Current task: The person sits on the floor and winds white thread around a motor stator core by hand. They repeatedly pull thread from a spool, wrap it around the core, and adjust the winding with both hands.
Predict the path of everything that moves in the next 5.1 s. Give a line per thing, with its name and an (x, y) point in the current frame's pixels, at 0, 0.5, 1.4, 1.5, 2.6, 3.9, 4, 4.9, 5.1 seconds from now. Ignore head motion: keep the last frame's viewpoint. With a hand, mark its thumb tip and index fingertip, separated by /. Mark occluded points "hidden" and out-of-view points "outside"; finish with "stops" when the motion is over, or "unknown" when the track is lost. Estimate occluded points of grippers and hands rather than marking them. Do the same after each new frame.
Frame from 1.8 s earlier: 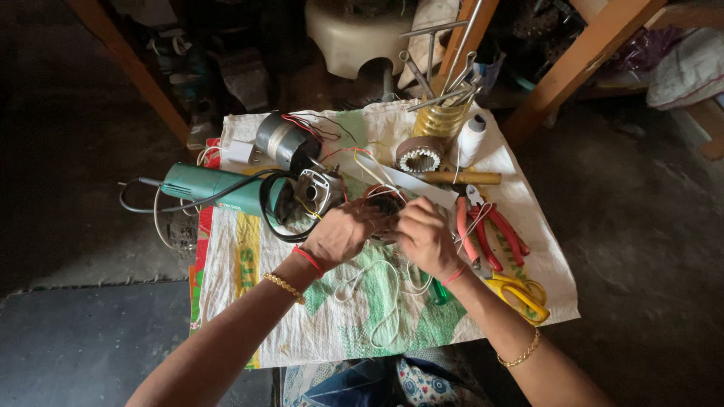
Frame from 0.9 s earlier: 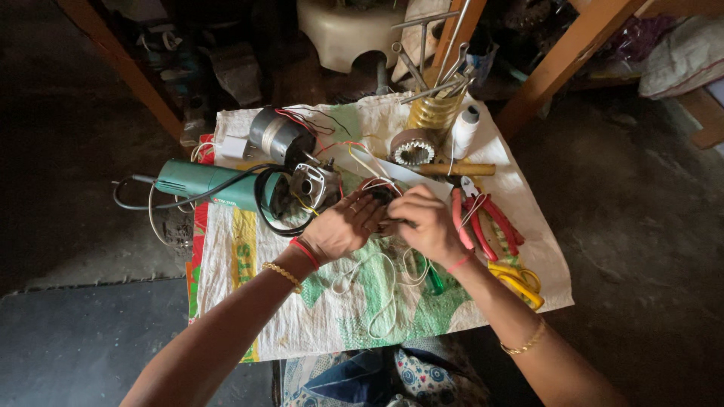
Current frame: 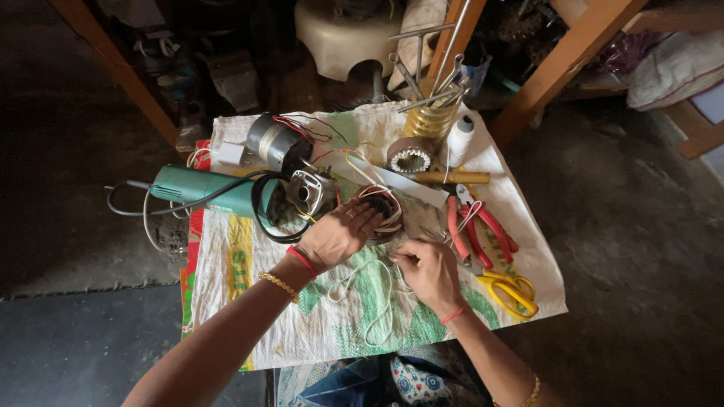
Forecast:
white thread: (382, 277) (378, 272) (373, 269) (382, 275) (386, 272) (471, 156) (444, 174) (382, 257) (381, 261)
right hand: (398, 256)/(400, 253) (388, 255)/(390, 254) (373, 252)/(379, 244) (387, 236)/(395, 230) (369, 206)/(381, 211) (588, 60)/(588, 49) (496, 126)/(493, 117) (397, 203)/(390, 200) (394, 198)/(390, 198)

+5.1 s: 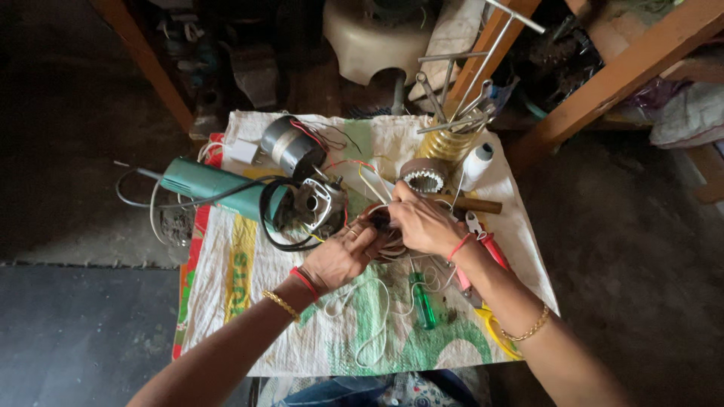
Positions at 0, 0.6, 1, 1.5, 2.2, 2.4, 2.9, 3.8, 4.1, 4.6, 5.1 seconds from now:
white thread: (381, 285) (402, 226) (397, 213) (391, 245) (428, 194) (395, 241) (431, 203) (391, 259) (420, 212) (397, 235) (407, 236)
right hand: (402, 222)/(398, 221) (417, 211)/(418, 199) (429, 177)/(418, 179) (413, 231)/(397, 227) (463, 166)/(469, 154) (414, 227)/(397, 226) (479, 176)/(476, 170) (404, 215)/(400, 216) (446, 199)/(451, 199) (407, 231)/(405, 216) (415, 232)/(423, 231)

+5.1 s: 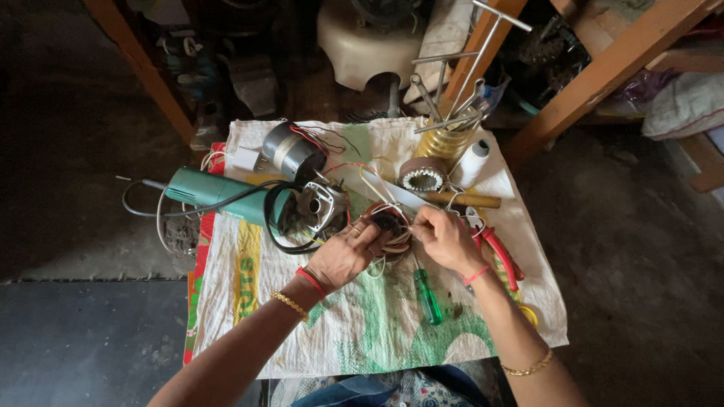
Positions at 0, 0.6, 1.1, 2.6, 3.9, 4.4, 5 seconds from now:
white thread: (407, 233) (432, 225) (418, 233) (388, 235) (382, 243) (381, 248) (399, 237)
left hand: (367, 256)/(387, 230) (367, 255)/(387, 229) (368, 255)/(387, 228) (372, 252)/(389, 227) (383, 251)/(381, 241) (379, 253)/(381, 241) (380, 246)/(380, 240)
right hand: (415, 228)/(422, 228) (464, 210)/(468, 213) (427, 237)/(433, 238) (395, 245)/(395, 243) (400, 244)/(396, 243) (377, 273)/(380, 276) (420, 228)/(420, 225)

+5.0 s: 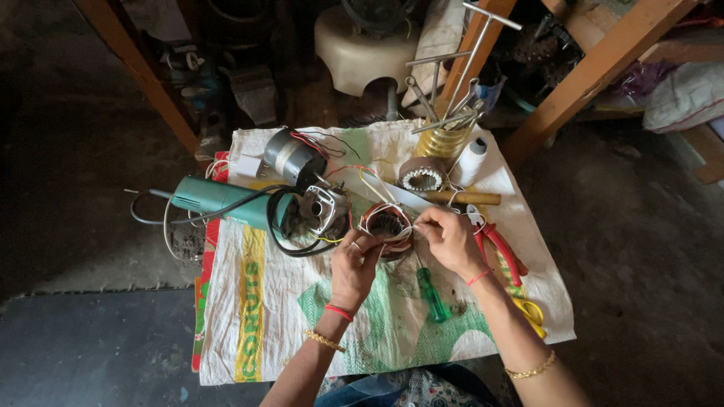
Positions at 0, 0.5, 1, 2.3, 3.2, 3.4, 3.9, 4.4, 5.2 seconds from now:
white thread: (399, 235) (399, 236) (388, 238) (390, 251) (387, 242) stops
left hand: (381, 245)/(380, 238) (380, 247)/(381, 239) (383, 246)/(380, 239) (381, 246)/(379, 241) (381, 245)/(382, 237) (381, 244)/(381, 238) (380, 245)/(382, 237) (385, 255)/(378, 245) (385, 261)/(382, 256)
right hand: (420, 226)/(420, 223) (426, 234)/(420, 225) (391, 213)/(392, 208) (406, 254)/(411, 255) (405, 241)/(401, 242) (406, 247)/(399, 243) stops

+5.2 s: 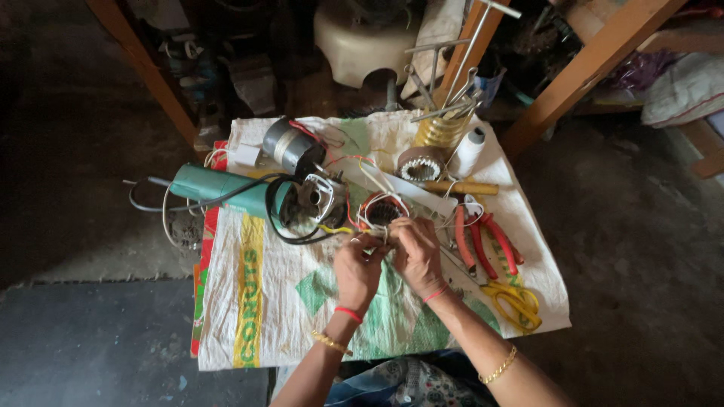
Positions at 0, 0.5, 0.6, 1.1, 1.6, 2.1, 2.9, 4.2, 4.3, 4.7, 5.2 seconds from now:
left hand: (383, 249)/(380, 245) (369, 235)/(379, 249) (373, 235)/(381, 246) (373, 234)/(370, 249) (374, 234)/(376, 239) (374, 237)/(376, 241) (383, 241)/(381, 235) stops
right hand: (402, 239)/(394, 235) (401, 238)/(393, 233) (402, 240)/(393, 233) (398, 235)/(393, 235) (398, 239)/(394, 234) (393, 233)/(386, 229) (387, 231)/(392, 226) (391, 235)/(385, 235) (389, 231)/(383, 228) (393, 228)/(384, 229) (396, 232)/(384, 229)

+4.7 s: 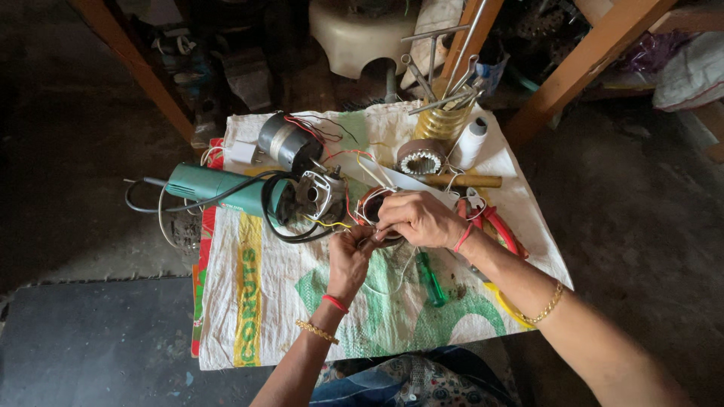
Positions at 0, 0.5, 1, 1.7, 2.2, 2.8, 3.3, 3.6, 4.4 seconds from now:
left hand: (384, 233)/(383, 233) (383, 234)/(380, 236) (379, 228)/(381, 229) (378, 229)/(381, 232) (375, 246)/(371, 247) (375, 235)/(379, 245) (387, 243)/(383, 254) (395, 255)/(391, 254) (381, 243)/(386, 238)
right hand: (392, 225)/(383, 226) (394, 229)/(382, 226) (387, 224)/(388, 220) (389, 219)/(396, 216) (387, 213)/(395, 208) (380, 221)/(385, 216) (379, 216)/(381, 215) stops

